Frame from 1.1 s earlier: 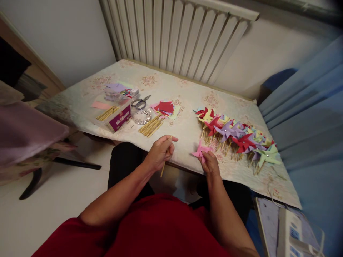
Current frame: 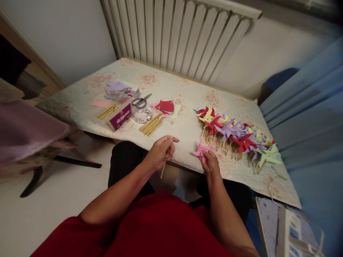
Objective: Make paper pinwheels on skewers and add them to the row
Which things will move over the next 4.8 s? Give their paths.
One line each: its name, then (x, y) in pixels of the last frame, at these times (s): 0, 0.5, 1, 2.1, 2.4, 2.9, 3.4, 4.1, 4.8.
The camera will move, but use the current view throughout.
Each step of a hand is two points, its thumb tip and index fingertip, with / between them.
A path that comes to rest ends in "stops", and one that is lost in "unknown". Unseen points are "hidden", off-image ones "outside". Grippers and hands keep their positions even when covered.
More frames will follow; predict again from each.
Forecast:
pink paper pinwheel head: (201, 151) (201, 151) (201, 151) (201, 151) (201, 151) (198, 151) (178, 158) (181, 159) (182, 160)
wooden skewer: (166, 158) (166, 159) (167, 159) (166, 160) (167, 159) (166, 163) (167, 165) (172, 162) (172, 161)
left hand: (175, 139)/(178, 142) (176, 140)/(178, 142) (177, 143)/(179, 141) (176, 143)/(178, 143) (177, 145)/(180, 142) (178, 147)/(174, 146) (180, 150)/(175, 151) (182, 156)/(179, 152) (181, 155)/(179, 153)
right hand: (202, 151)/(207, 152) (202, 151)/(207, 152) (202, 151)/(207, 153) (202, 151)/(207, 153) (202, 150)/(207, 154) (198, 150)/(201, 150) (183, 155)/(181, 158) (186, 156)/(183, 156) (187, 156)/(183, 156)

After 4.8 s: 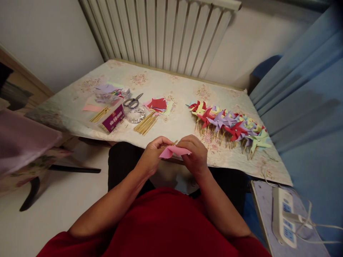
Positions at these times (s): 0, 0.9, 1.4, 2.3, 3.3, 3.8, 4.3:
pink paper pinwheel head: (174, 151) (176, 150) (179, 149) (180, 139) (177, 132) stops
left hand: (174, 147)/(172, 146) (174, 146)/(171, 147) (174, 148)/(174, 150) (167, 159)/(164, 161) (173, 158)/(170, 160) stops
right hand: (178, 147)/(175, 148) (179, 146)/(175, 149) (180, 146)/(177, 147) (187, 139)/(188, 137) (176, 144)/(176, 148) stops

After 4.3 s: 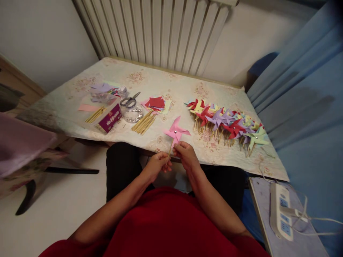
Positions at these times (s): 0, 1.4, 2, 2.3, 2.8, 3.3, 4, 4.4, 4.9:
wooden skewer: (170, 152) (171, 154) (170, 152) (171, 152) (171, 153) (171, 153) (171, 154) (171, 153) (174, 158)
left hand: (171, 158)/(169, 160) (174, 159)/(171, 161) (173, 158)/(170, 161) (174, 159)/(170, 161) (174, 159)/(170, 162) (174, 160)/(170, 162) (173, 160)/(171, 162) (173, 160)/(171, 161) (178, 166)/(175, 167)
right hand: (174, 145)/(175, 149) (180, 137)/(181, 144) (181, 139)/(180, 144) (175, 144)/(177, 147) (175, 143)/(177, 148) (176, 144)/(178, 147) (178, 143)/(178, 147) (174, 151)/(174, 154) (175, 161)/(174, 162)

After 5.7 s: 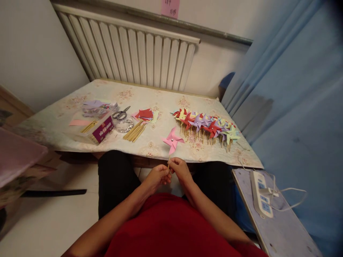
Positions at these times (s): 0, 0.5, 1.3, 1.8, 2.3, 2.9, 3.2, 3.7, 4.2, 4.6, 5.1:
pink paper pinwheel head: (173, 141) (173, 141) (174, 142) (176, 142) (175, 138) (186, 135) stops
wooden skewer: (169, 161) (170, 161) (169, 161) (171, 159) (172, 155) (183, 147) stops
left hand: (172, 170)/(168, 172) (173, 171)/(169, 173) (171, 171)/(168, 173) (172, 170)/(168, 172) (174, 164)/(171, 167) (158, 142)/(158, 145) (157, 135)/(155, 138) stops
right hand: (168, 162)/(169, 165) (169, 162)/(170, 166) (168, 163)/(169, 166) (170, 162)/(170, 165) (171, 160)/(172, 161) (183, 153)/(182, 155) (186, 151)/(184, 153) stops

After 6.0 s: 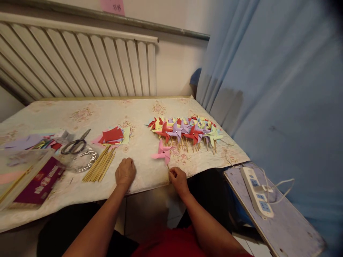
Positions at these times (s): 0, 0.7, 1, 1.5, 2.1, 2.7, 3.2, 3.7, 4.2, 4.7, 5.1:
pink paper pinwheel head: (163, 152) (173, 136) (166, 134) (164, 132) stops
wooden skewer: (169, 168) (175, 151) (170, 149) (168, 146) stops
right hand: (171, 173)/(169, 174) (175, 157)/(174, 157) (171, 155)/(169, 156) (169, 153)/(167, 153) (169, 152)/(167, 152) (170, 152)/(168, 151) (173, 155)/(171, 154) (174, 159)/(171, 158) (173, 161)/(169, 159) stops

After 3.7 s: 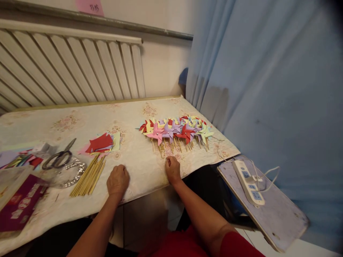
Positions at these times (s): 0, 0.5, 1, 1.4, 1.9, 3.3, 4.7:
pink paper pinwheel head: (156, 133) (156, 133) (156, 133) (156, 133) (156, 134) (146, 150) (144, 155)
wooden skewer: (160, 149) (160, 149) (160, 149) (160, 149) (160, 149) (153, 162) (154, 167)
right hand: (169, 161)/(165, 160) (167, 163)/(163, 161) (167, 163)/(163, 161) (166, 164)/(163, 162) (165, 157)/(163, 157) (158, 166)/(158, 170) (171, 153)/(170, 155)

